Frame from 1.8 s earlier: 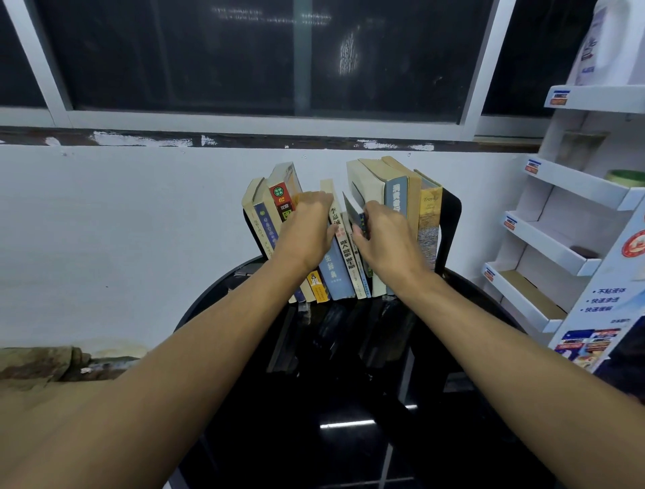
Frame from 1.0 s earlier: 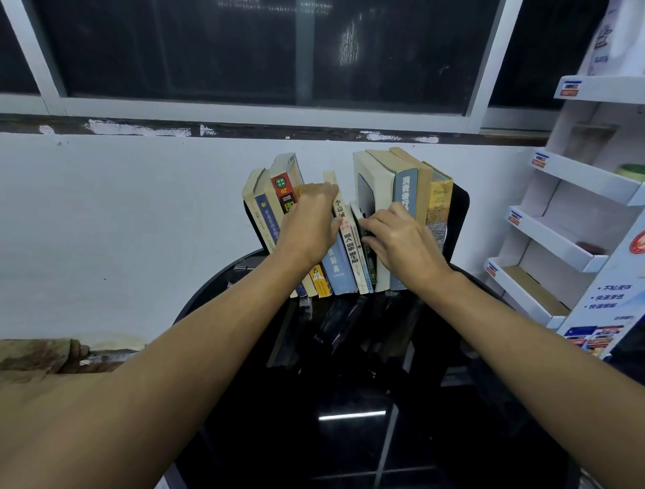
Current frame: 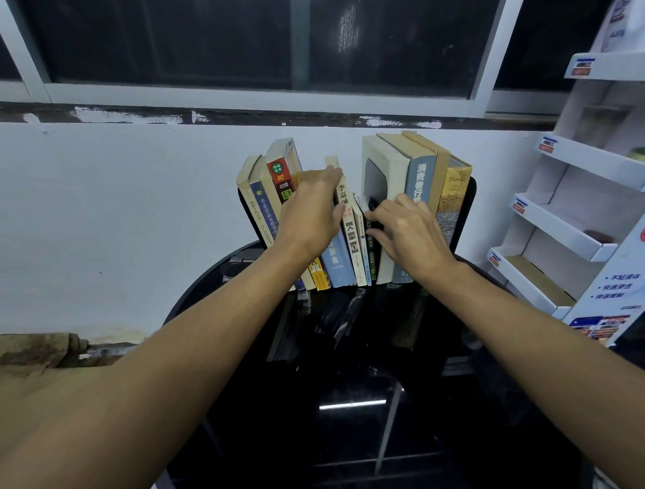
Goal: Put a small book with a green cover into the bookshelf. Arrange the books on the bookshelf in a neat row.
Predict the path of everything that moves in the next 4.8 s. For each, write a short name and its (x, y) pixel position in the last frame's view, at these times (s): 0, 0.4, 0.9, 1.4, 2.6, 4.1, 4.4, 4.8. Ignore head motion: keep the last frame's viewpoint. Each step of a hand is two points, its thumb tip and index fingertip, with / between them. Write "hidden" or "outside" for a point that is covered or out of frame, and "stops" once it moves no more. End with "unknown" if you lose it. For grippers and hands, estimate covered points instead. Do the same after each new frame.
cream paperback book: (254, 214) (254, 214) (254, 214) (257, 222) (288, 208) (287, 204) (284, 198) (279, 204)
book with dark blue and cream spine: (268, 214) (268, 214) (268, 214) (273, 223) (304, 210) (301, 203) (298, 197) (294, 195)
book with black and red spine: (284, 192) (284, 192) (284, 192) (298, 227) (326, 221) (325, 222) (324, 222) (320, 215)
light blue dictionary: (335, 254) (335, 253) (326, 236) (326, 236) (347, 236) stops
white book with black Chinese title: (350, 230) (350, 230) (347, 232) (347, 232) (362, 234) stops
left hand: (341, 205)/(337, 179) (343, 205)/(341, 185) (289, 246)/(278, 210) (295, 252)/(242, 206) (338, 247)/(282, 215) (323, 252)/(282, 215) (336, 254)/(297, 212) (346, 253)/(302, 207)
right hand: (372, 233)/(373, 216) (375, 232)/(368, 216) (352, 213)/(346, 191) (270, 187)/(255, 161) (294, 187)/(281, 168) (309, 206)/(280, 167) (307, 207)/(281, 169) (316, 195)/(302, 132)

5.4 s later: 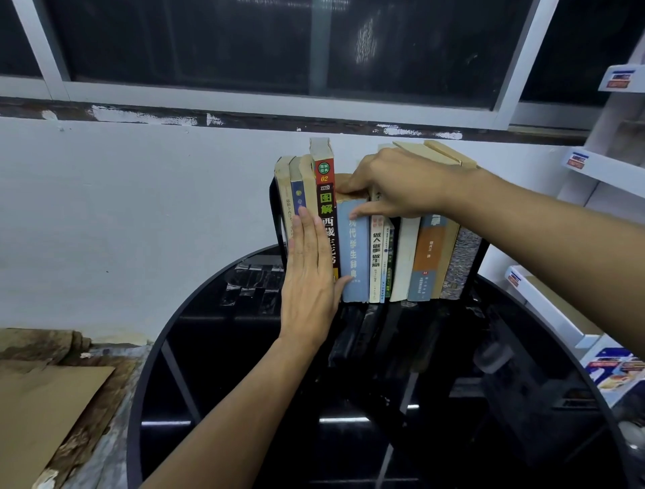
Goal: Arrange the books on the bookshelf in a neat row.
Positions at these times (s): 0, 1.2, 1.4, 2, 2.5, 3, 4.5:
book with black and red spine: (328, 220) (347, 214) stops
white book with black Chinese title: (376, 247) (377, 242) (382, 235) stops
left hand: (352, 272)/(312, 217) (379, 269)/(330, 211) (384, 271)/(334, 211) (389, 271)/(336, 211) (393, 272)/(336, 209) (392, 271)/(336, 208) (405, 270)/(354, 211)
right hand: (344, 218)/(336, 194) (375, 211)/(365, 178) (394, 221)/(395, 198) (392, 244)/(391, 225) (391, 239)/(390, 225) (391, 238)/(388, 224) (421, 207)/(420, 159)

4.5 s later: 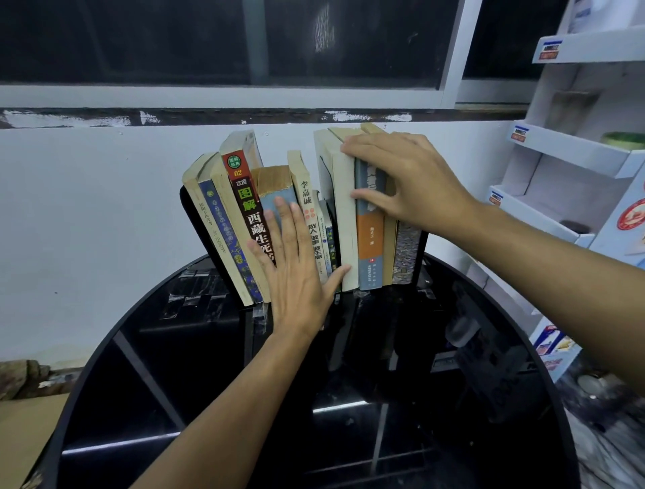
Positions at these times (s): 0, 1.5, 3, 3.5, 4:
left hand: (351, 260)/(289, 205) (379, 251)/(337, 189) (401, 253)/(354, 186) stops
right hand: (356, 194)/(349, 145) (388, 204)/(375, 138) (402, 197)/(390, 152) stops

